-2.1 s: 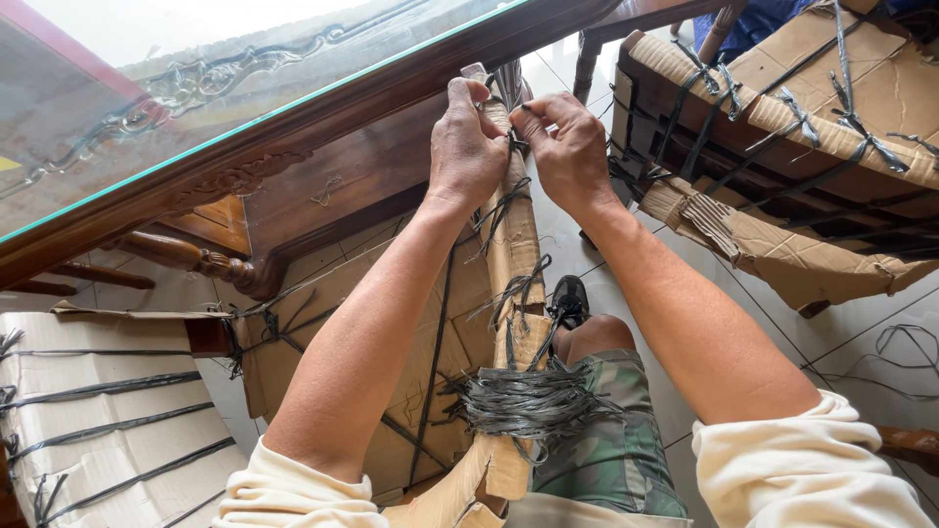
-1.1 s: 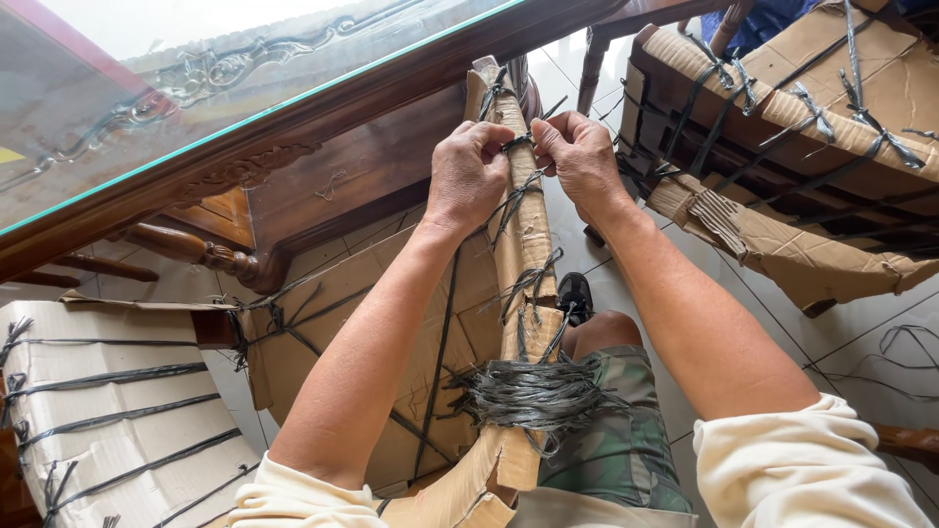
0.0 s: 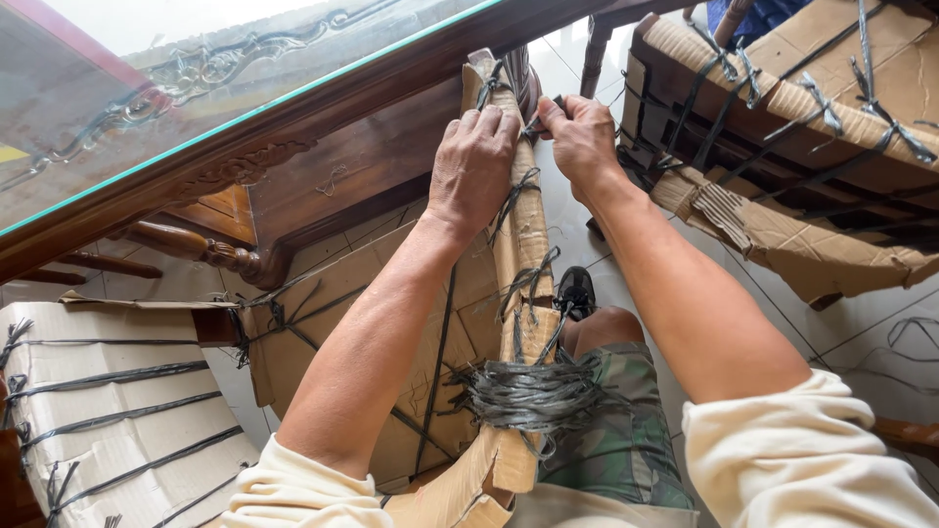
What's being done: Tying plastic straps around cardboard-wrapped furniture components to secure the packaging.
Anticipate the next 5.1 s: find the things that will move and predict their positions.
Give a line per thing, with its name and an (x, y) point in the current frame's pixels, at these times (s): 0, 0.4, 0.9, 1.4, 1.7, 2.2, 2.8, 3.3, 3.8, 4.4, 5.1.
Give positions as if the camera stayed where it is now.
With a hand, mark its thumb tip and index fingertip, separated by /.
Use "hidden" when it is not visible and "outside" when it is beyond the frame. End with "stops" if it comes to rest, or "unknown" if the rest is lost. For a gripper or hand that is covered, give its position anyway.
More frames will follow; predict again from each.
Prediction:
short black plastic strap: (528, 129) (502, 155) stops
black plastic strap: hidden hidden hidden (616, 307) (599, 283) (614, 307) (636, 298) (649, 306) (622, 186) (583, 188) (612, 223)
left hand: (507, 144)/(512, 119) (480, 205)/(471, 208) (536, 309)/(531, 302) (571, 306)/(577, 267) (578, 273)/(570, 281) (558, 293)/(555, 296) (568, 301)/(554, 296) (608, 354)/(629, 294) (377, 229)/(395, 234) (336, 219)/(323, 209) (482, 226)/(480, 200)
right hand: (540, 98)/(534, 115) (606, 162)/(591, 168) (624, 352)/(605, 324) (650, 311)/(649, 323) (624, 283)/(622, 284) (707, 328)/(683, 313) (706, 308)/(688, 297) (689, 312)/(683, 302) (905, 214)/(870, 233) (915, 201)/(890, 209) (752, 214)/(735, 228)

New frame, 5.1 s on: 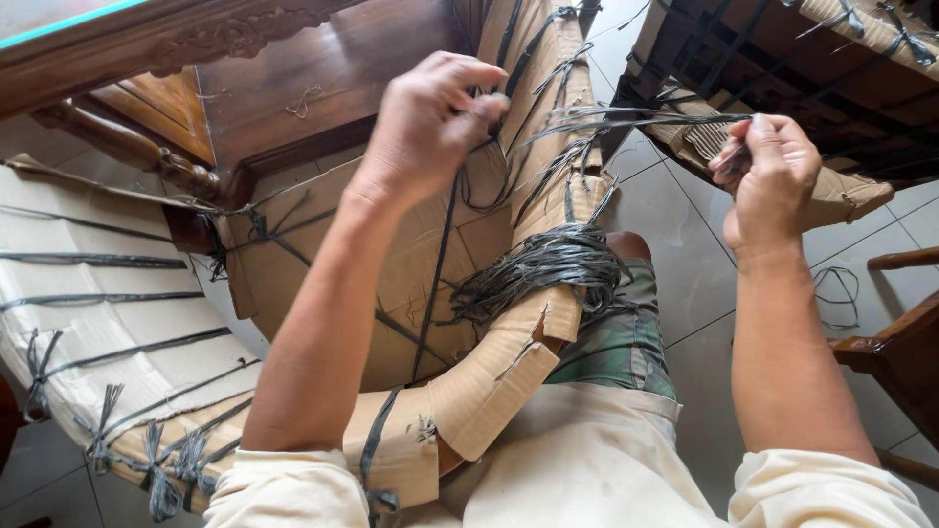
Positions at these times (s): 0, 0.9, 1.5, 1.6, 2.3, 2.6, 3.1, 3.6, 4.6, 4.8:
black plastic strap: (631, 117) (623, 108) (576, 107) (566, 113) (495, 173) (483, 194) (502, 168) (523, 133) (557, 123) (547, 144)
left hand: (499, 107)/(496, 80) (585, 130)/(585, 140) (489, 139)/(485, 140) (476, 144)/(470, 140) (461, 189)/(469, 195) (464, 186)/(465, 200) (469, 157)/(465, 175) (498, 122)/(485, 133) (566, 122)/(562, 106) (521, 102)/(523, 99)
right hand: (764, 119)/(746, 134) (666, 105)/(671, 56) (679, 70)/(661, 108) (678, 77)/(659, 110) (500, 202)/(492, 193) (486, 245)/(479, 240) (540, 188)/(540, 201) (595, 131)/(587, 134) (570, 100)/(562, 120) (603, 93)/(589, 90)

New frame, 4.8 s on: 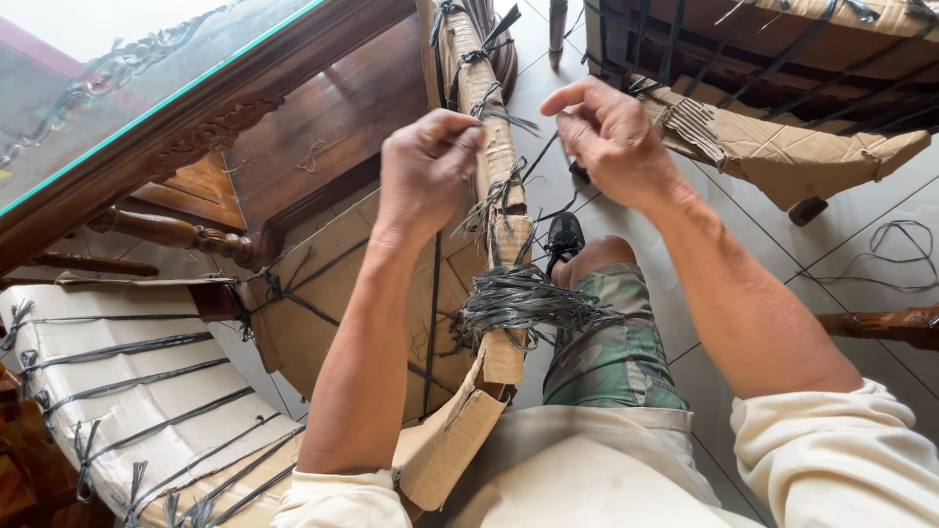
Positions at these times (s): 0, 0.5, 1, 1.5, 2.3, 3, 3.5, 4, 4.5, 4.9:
black plastic strap: (516, 173) (485, 207) (483, 206) (490, 203) (510, 148) (481, 123) (488, 130) (491, 131) (491, 138) (484, 143)
left hand: (484, 139)/(487, 135) (302, 67)/(313, 72) (302, 64)/(303, 68) (362, 86)/(374, 92) (502, 118)/(502, 124) (508, 121)/(517, 146) (490, 112)/(496, 156) (491, 112)/(500, 140) (492, 109)/(493, 141) (477, 108)/(461, 108)
right hand: (558, 117)/(545, 117) (628, 139)/(616, 134) (638, 131)/(629, 123) (649, 95)/(642, 92) (528, 33)/(516, 17) (491, 32)/(476, 3) (508, 105)/(510, 106) (498, 147)/(490, 110) (498, 144)/(505, 134) (500, 148)/(488, 136)

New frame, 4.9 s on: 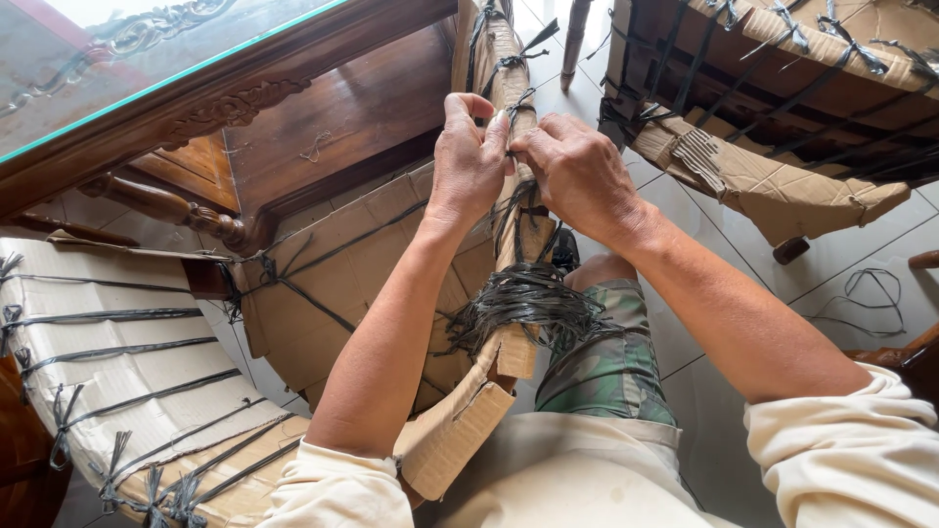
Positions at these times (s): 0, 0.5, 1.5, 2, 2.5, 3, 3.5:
black plastic strap: (511, 150) (519, 151) (526, 166) (541, 150) (534, 150) (541, 161) (537, 160)
left hand: (507, 115)/(490, 113) (542, 177)/(512, 152) (496, 181)/(477, 210) (520, 116)/(538, 121) (535, 138)/(539, 141) (532, 132)/(517, 142) (518, 153)/(508, 139)
right hand: (527, 155)/(517, 143) (526, 136)/(525, 147) (552, 145)/(568, 155) (556, 133)/(564, 149) (547, 132)/(538, 129) (564, 171)/(560, 182) (563, 166)/(564, 179)

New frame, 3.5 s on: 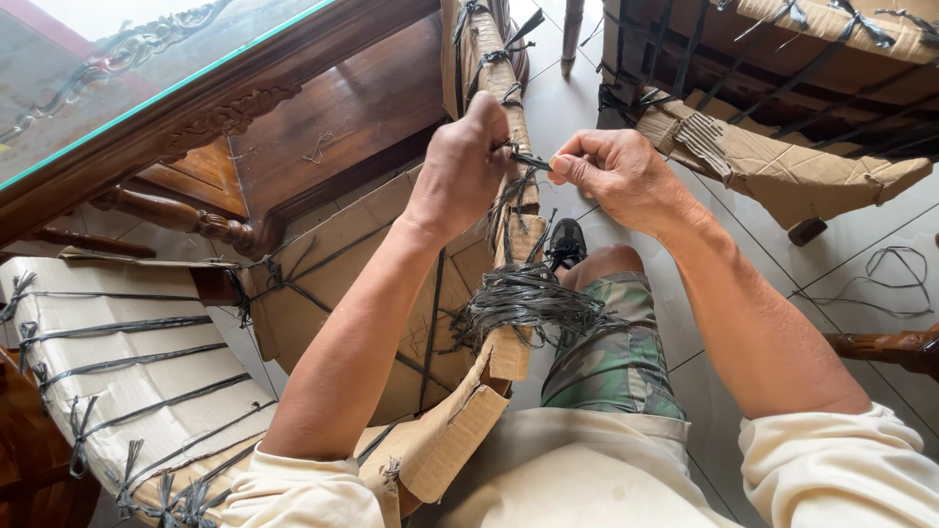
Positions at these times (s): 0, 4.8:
black plastic strap: (525, 158) (545, 111)
right hand: (551, 163)/(553, 176) (664, 217)/(663, 228)

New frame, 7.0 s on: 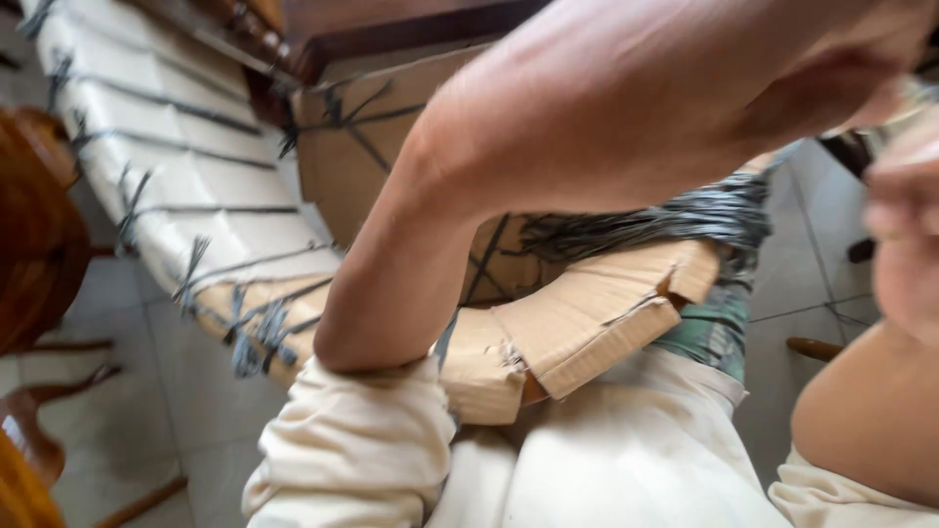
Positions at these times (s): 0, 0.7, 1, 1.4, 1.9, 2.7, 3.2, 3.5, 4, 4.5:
black plastic strap: hidden (531, 84) (422, 192) (354, 144) (261, 78) (253, 86) (285, 140) (358, 187) (340, 128) (383, 232)
left hand: (811, 122)/(773, 111) (411, 119)/(425, 98) (367, 79)/(395, 75) (350, 91)/(354, 111) (128, 50)/(153, 82) (95, 51)/(136, 48) (125, 92)/(147, 100) (30, 192)/(24, 190) (232, 362)/(228, 355) (402, 282)/(407, 267)

